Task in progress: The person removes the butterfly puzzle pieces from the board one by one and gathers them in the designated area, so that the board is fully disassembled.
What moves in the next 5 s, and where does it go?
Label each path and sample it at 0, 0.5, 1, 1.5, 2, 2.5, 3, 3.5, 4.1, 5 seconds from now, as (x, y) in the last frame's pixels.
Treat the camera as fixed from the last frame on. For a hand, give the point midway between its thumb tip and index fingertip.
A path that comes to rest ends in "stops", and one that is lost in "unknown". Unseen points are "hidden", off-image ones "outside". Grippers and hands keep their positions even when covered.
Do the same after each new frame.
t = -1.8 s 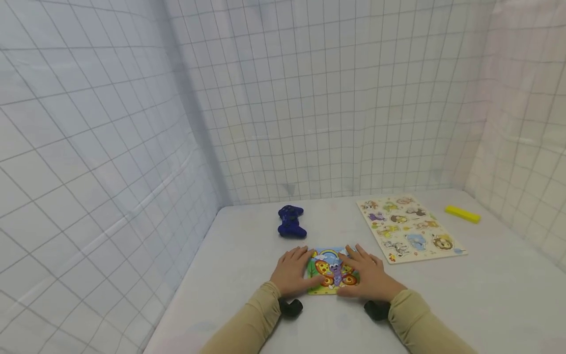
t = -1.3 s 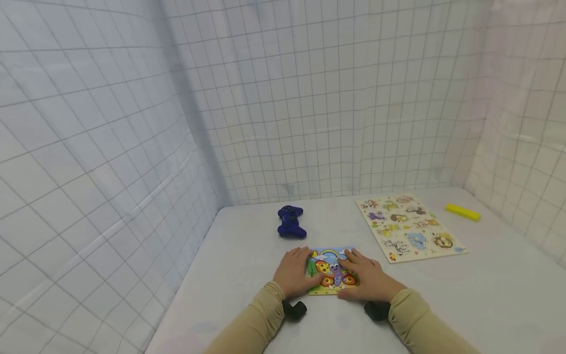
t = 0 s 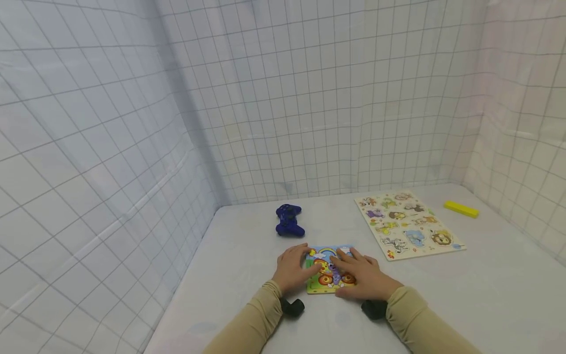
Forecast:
sun corner puzzle piece: (316, 254) (316, 254) (316, 253) (316, 254) (317, 254) (316, 254) (316, 254) (315, 253) (278, 258) (264, 258)
left hand: (307, 256) (305, 256) (304, 253) (304, 252) (304, 251) (306, 251) (307, 251) (302, 250) (268, 255) (253, 257)

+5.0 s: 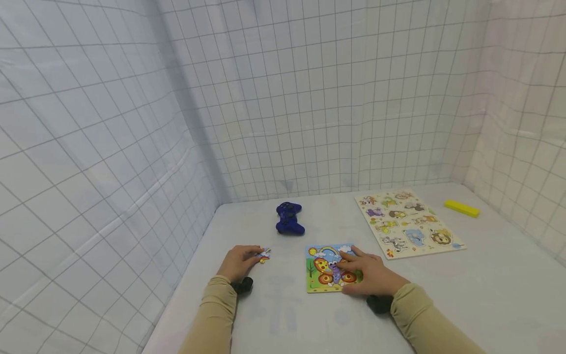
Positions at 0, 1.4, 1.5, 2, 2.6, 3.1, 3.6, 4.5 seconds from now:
rainbow puzzle piece: (331, 252) (331, 253) (331, 253) (331, 251) (331, 252) (282, 250) (277, 253) (278, 253)
left hand: (253, 255) (314, 253) (315, 254) (314, 254) (314, 249) (266, 247) (261, 252) (331, 255)

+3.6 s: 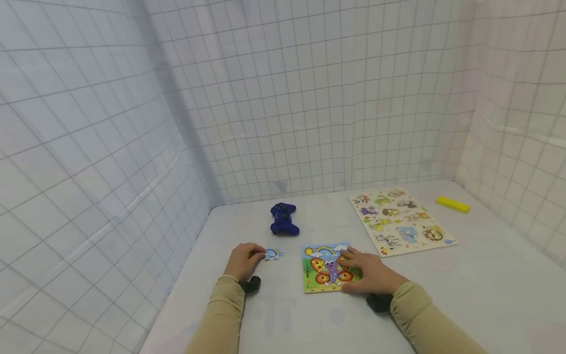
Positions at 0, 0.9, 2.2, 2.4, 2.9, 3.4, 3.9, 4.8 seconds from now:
cloud corner puzzle piece: (342, 248) (342, 248) (343, 249) (344, 248) (289, 243) (293, 252) stops
left hand: (256, 253) (326, 255) (329, 252) (328, 251) (277, 244) (281, 252) (280, 253) (309, 275)

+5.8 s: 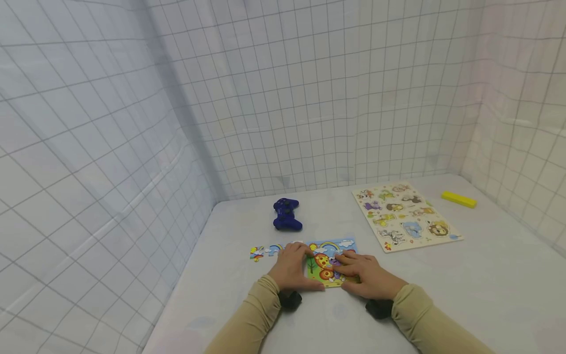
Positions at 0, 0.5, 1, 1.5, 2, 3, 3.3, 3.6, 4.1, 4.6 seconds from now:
tree and wing puzzle piece: (318, 261) (319, 261) (321, 261) (321, 260) (277, 260) (259, 268) stops
left hand: (310, 271) (310, 269) (309, 262) (308, 259) (265, 260) (246, 272) (246, 272) (246, 273) (246, 273) (245, 264)

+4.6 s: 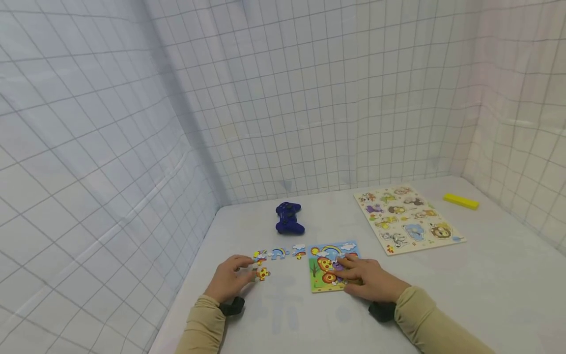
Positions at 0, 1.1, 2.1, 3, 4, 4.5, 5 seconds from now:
purple butterfly face puzzle piece: (336, 264) (336, 264) (339, 264) (338, 264) (279, 272) stops
left hand: (248, 267) (318, 256) (322, 255) (323, 256) (269, 273) (268, 275) (296, 255)

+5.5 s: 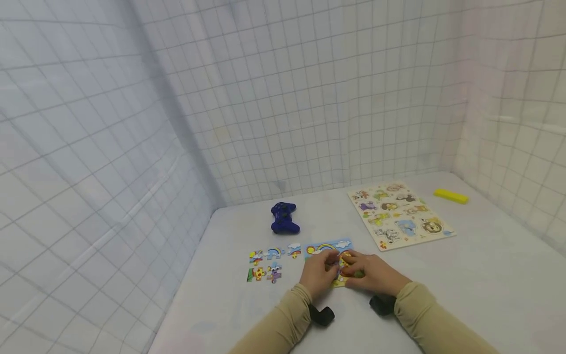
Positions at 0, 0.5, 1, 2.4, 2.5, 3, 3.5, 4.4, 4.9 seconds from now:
yellow wing puzzle piece: (346, 259) (346, 259) (346, 259) (340, 259) (327, 260) (295, 266) (295, 266) hidden hidden
left hand: (329, 258) (329, 259) (327, 259) (320, 251) (311, 252) (277, 262) (278, 265) (308, 280) (308, 278)
right hand: (333, 277) (341, 260) (341, 261) (343, 255) (342, 256) (342, 257) (343, 258) (329, 273) (328, 278)

